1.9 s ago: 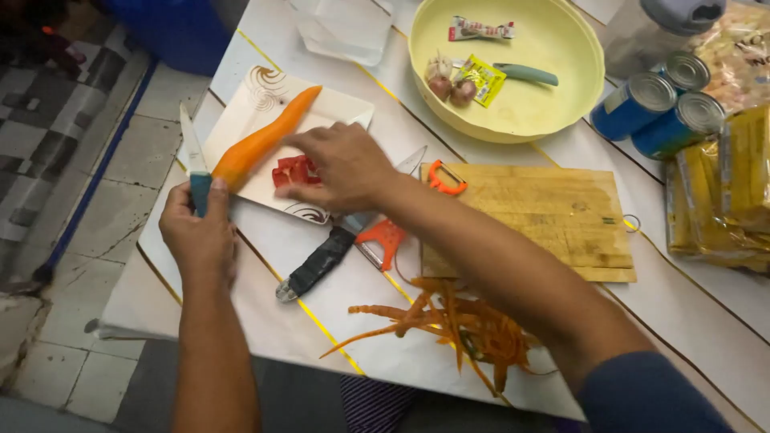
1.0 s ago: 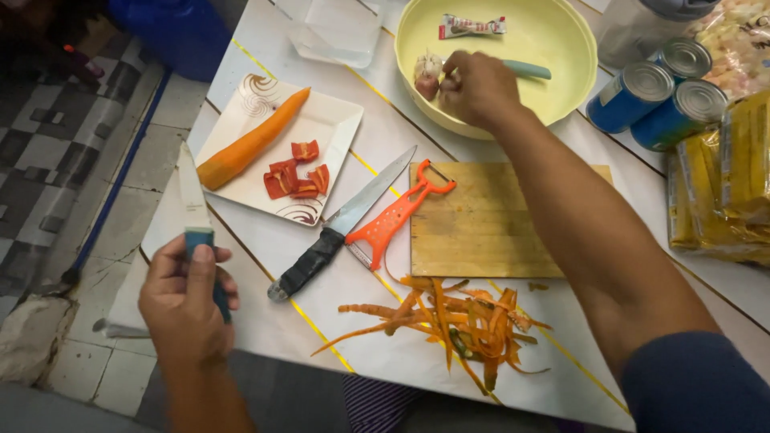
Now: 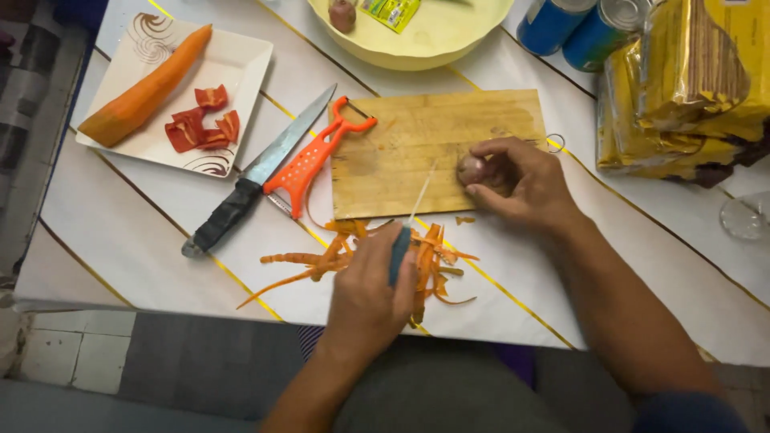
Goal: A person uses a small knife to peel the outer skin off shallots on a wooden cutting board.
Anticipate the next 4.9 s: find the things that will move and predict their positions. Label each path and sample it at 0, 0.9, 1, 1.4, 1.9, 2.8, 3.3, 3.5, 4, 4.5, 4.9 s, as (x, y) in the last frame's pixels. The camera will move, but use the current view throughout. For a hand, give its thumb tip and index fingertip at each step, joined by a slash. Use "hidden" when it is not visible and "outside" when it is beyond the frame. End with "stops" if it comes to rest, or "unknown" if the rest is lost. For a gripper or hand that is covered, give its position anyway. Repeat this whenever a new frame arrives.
small paring knife with blue handle: (408, 225) (446, 208) (446, 207) (440, 207) (440, 202) (448, 208) (439, 191) (428, 196) (432, 206) (416, 204) (433, 203)
round purple shallot: (472, 170) (471, 161) (471, 160) (468, 159) (468, 161) (473, 160) (467, 157) (465, 156) (452, 160) (451, 157) (456, 153)
left hand: (414, 254)/(403, 222) (444, 236)/(444, 211) (446, 236)/(443, 210) (440, 240)/(441, 211) (442, 228)/(437, 201) (451, 231)/(446, 208) (443, 215)/(441, 186) (430, 224)/(424, 195) (437, 231)/(429, 203) (419, 230)/(410, 201) (437, 231)/(432, 203)
right hand: (465, 188)/(473, 151) (469, 174)/(471, 147) (469, 172)/(471, 146) (466, 176)/(468, 147) (467, 177)/(472, 146) (467, 177)/(471, 148) (468, 171)/(472, 143) (473, 158)/(472, 135) (455, 158)/(447, 143) (449, 170)/(456, 142) (456, 161)/(456, 141)

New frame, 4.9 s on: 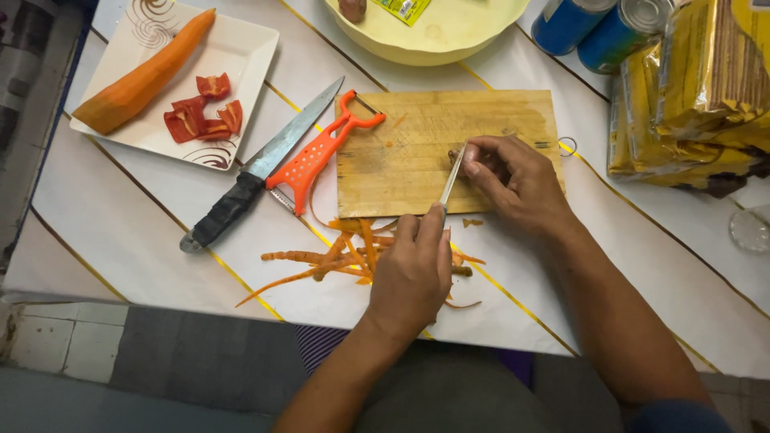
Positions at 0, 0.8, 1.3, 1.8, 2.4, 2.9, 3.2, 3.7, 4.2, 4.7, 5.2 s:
small paring knife with blue handle: (442, 206) (442, 205) (399, 194) (443, 202) (440, 196) (440, 205) (445, 202) (446, 204) (447, 202) (445, 201) (446, 182)
left hand: (444, 235)/(440, 206) (445, 233)/(440, 208) (405, 215)/(395, 188) (442, 231)/(441, 205) (439, 223)/(438, 207) (443, 231)/(438, 207) (448, 228)/(444, 204) (450, 230)/(444, 206) (447, 228)/(444, 207) (449, 226)/(443, 207) (443, 212)/(443, 192)

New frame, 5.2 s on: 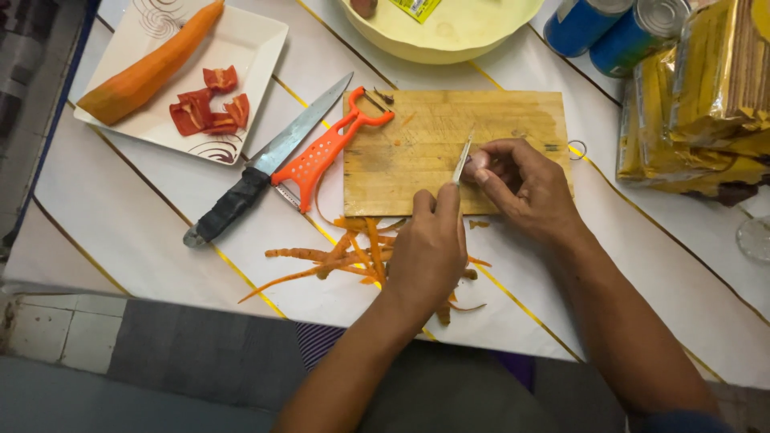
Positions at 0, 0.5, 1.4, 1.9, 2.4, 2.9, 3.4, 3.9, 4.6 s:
small paring knife with blue handle: (456, 184) (433, 204) (453, 202) (447, 197) (408, 212) (380, 230) (392, 212) (438, 218) (454, 211)
left hand: (452, 214)/(452, 194) (440, 228)/(432, 200) (455, 230)/(450, 206) (449, 225)/(444, 203) (410, 230)/(401, 212) (377, 253)/(372, 232) (396, 237)/(386, 209) (441, 239)/(431, 213) (456, 237)/(449, 211)
right hand: (471, 171)/(477, 151) (461, 175)/(475, 139) (476, 171)/(471, 140) (476, 172)/(472, 138) (473, 173)/(487, 150) (488, 173)/(506, 141) (500, 170)/(493, 149) (476, 182)/(478, 155) (474, 180)/(484, 151)

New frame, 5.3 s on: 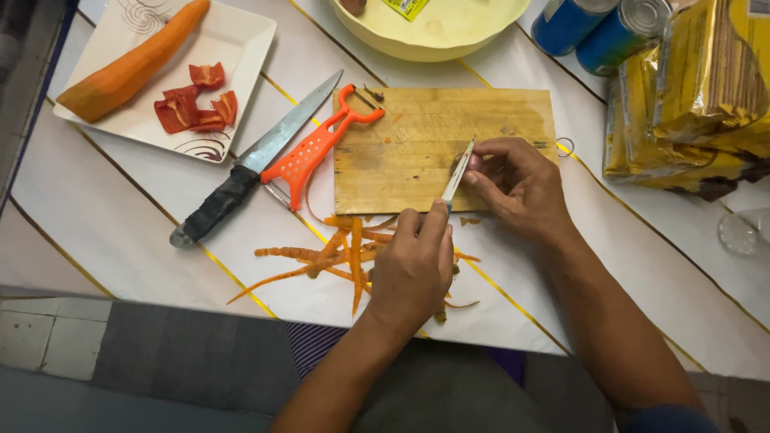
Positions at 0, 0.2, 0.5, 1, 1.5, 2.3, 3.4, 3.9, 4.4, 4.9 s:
right hand: (466, 176)/(473, 151) (467, 174)/(474, 148) (468, 176)/(475, 150) (469, 174)/(474, 151) (467, 174)/(474, 149) (465, 167)/(468, 145) (476, 156)/(472, 142) (475, 154)/(475, 143) (470, 158)/(471, 144) (467, 171)/(474, 144)

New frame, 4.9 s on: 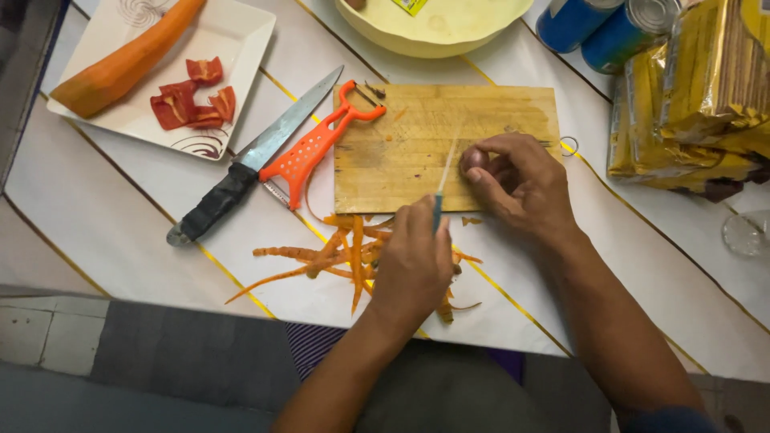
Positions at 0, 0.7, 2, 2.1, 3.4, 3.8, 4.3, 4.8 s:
small paring knife with blue handle: (439, 195) (455, 203) (431, 196) (437, 201) (460, 196) (441, 198) (441, 208) (454, 211)
left hand: (444, 220)/(436, 196) (457, 230)/(452, 208) (436, 221)/(426, 202) (444, 227)/(434, 206) (458, 225)/(454, 199) (445, 221)/(438, 203) (444, 235)/(434, 220) (453, 238)/(446, 213)
right hand: (472, 170)/(479, 142) (486, 155)/(485, 135) (487, 160)/(484, 140) (473, 174)/(486, 131) (480, 175)/(487, 145) (484, 171)/(488, 143) (479, 163)/(484, 127) (482, 169)/(488, 141)

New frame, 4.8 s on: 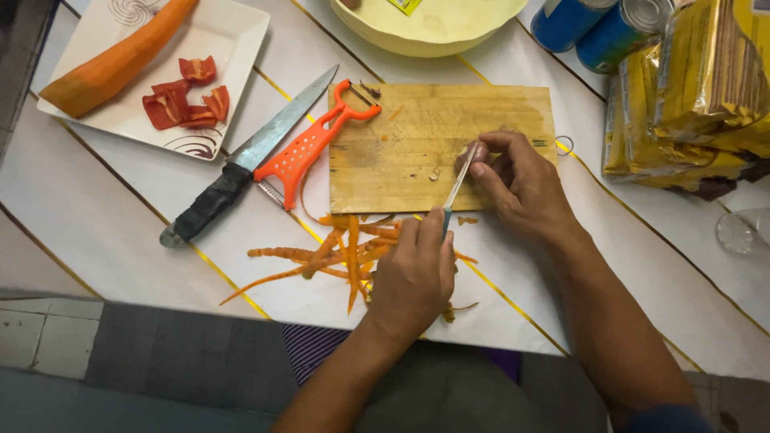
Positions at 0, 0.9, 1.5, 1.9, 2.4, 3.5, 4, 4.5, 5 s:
small paring knife with blue handle: (448, 208) (449, 202) (449, 204) (447, 201) (432, 198) (435, 209) (426, 200) (439, 208) (432, 205)
round purple shallot: (474, 155) (476, 153) (475, 153) (474, 153) (467, 161) (456, 165) (451, 172) (459, 159) (461, 157)
left hand: (447, 235)/(439, 210) (447, 230)/(445, 207) (450, 228)/(443, 204) (448, 228)/(443, 205) (439, 225)/(429, 203) (437, 235)/(429, 211) (428, 227)/(424, 202) (439, 236)/(432, 211) (433, 232)/(428, 206)
right hand: (476, 166)/(481, 138) (475, 162)/(477, 139) (475, 161)/(476, 141) (474, 161)/(472, 141) (468, 170)/(467, 145) (453, 181)/(464, 147) (448, 187)/(460, 156) (459, 172)/(465, 144) (460, 168)/(461, 140)

